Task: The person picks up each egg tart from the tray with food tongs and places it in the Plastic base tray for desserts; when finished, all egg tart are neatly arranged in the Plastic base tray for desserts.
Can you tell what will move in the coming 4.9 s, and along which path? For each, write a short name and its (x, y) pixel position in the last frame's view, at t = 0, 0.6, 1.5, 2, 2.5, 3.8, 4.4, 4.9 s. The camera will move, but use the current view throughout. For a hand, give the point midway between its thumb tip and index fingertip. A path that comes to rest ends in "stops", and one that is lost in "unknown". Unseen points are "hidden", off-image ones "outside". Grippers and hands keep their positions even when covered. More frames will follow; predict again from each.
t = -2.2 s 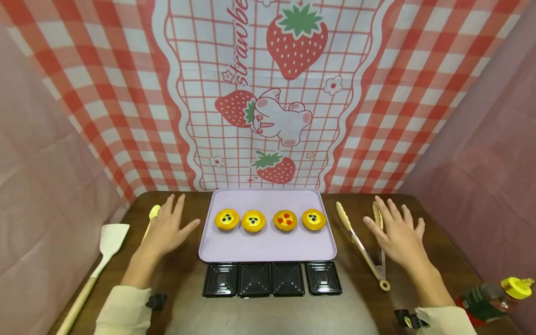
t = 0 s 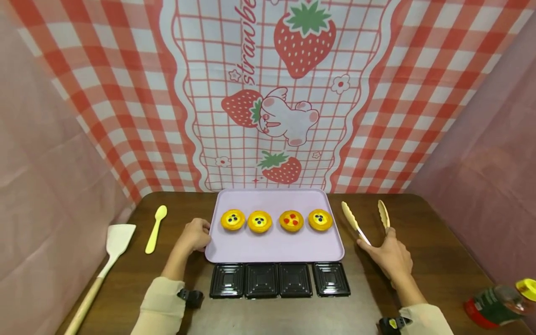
metal tongs with yellow tips: (374, 239) (383, 227) (358, 219) (350, 225) (349, 226) (349, 227) (350, 225) (359, 223)
right hand: (372, 236) (377, 227) (357, 228) (350, 231) (350, 234) (348, 233) (349, 230) (359, 225)

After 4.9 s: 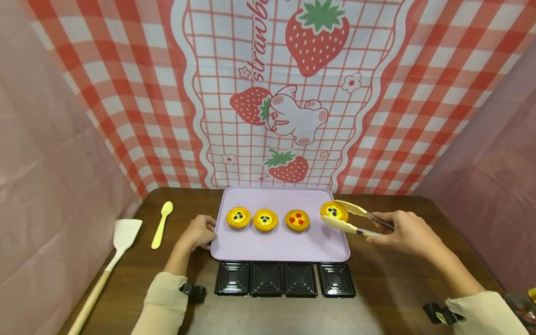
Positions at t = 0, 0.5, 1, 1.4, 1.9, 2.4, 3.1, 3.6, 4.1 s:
metal tongs with yellow tips: (368, 224) (380, 247) (390, 257) (382, 270) (375, 281) (375, 282) (377, 283) (378, 276) (375, 256)
egg tart with blueberries: (334, 213) (342, 233) (347, 244) (340, 258) (337, 270) stops
right hand: (367, 227) (382, 250) (391, 262) (383, 276) (377, 285) (377, 286) (378, 286) (378, 278) (376, 256)

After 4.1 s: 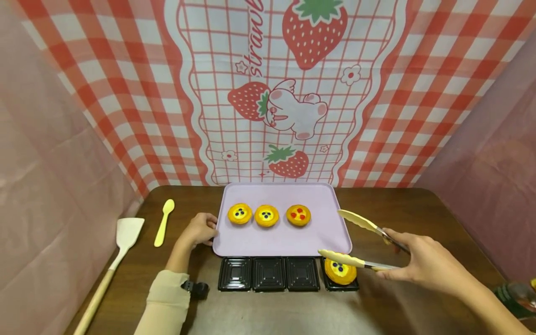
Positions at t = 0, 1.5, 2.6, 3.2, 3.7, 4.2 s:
metal tongs with yellow tips: (377, 250) (327, 218) (328, 218) (338, 217) (347, 227) (346, 254)
egg tart with red berries: (298, 216) (298, 216) (301, 212) (307, 212) (311, 223) (307, 253)
right hand: (377, 250) (328, 221) (330, 220) (339, 220) (348, 230) (347, 255)

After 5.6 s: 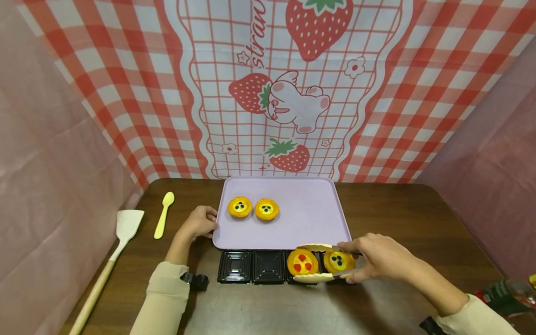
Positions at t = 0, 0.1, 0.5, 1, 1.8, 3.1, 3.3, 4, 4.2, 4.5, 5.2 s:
metal tongs with yellow tips: (337, 262) (337, 262) (340, 259) (343, 247) (311, 202) (292, 208) (292, 208) (295, 207) (296, 205) (299, 204) (304, 212)
right hand: (339, 264) (340, 263) (343, 259) (349, 248) (313, 208) (296, 213) (295, 213) (298, 212) (300, 211) (304, 211) (308, 215)

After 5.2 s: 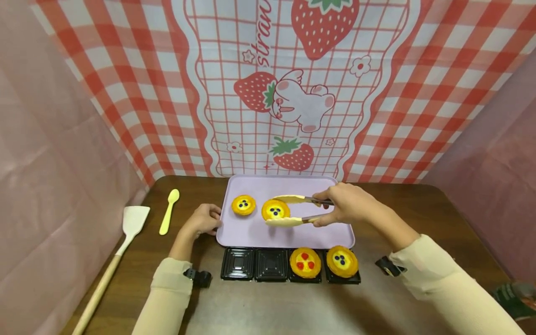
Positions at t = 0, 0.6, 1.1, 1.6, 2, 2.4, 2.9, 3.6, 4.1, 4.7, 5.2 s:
metal tongs with yellow tips: (307, 210) (308, 230) (306, 245) (304, 252) (302, 251) (300, 252) (301, 253) (307, 236) (290, 206) (268, 192) (265, 201)
egg tart with blueberries: (276, 212) (274, 234) (271, 252) (272, 259) stops
right hand: (311, 214) (313, 233) (312, 245) (308, 253) (307, 253) (305, 254) (305, 253) (311, 237) (294, 209) (273, 198) (269, 206)

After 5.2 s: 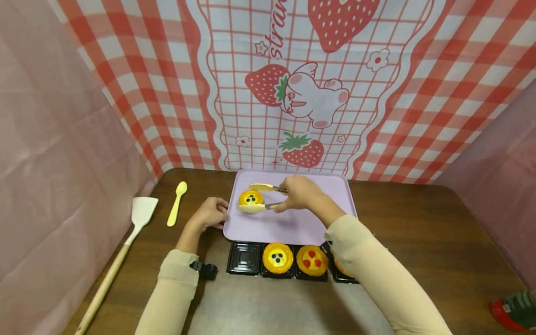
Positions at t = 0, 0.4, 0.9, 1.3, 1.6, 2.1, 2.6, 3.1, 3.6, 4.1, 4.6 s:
metal tongs with yellow tips: (273, 197) (274, 199) (275, 199) (277, 197) (279, 196) (278, 207) (282, 226) (278, 240) (273, 245) (271, 247) (272, 250)
egg tart with blueberries: (251, 200) (251, 200) (252, 199) (253, 196) (253, 195) (246, 207) (246, 226) (242, 242) (243, 251) stops
right hand: (277, 203) (279, 206) (280, 207) (282, 204) (284, 203) (282, 214) (288, 229) (285, 242) (281, 250) (281, 253) (277, 255)

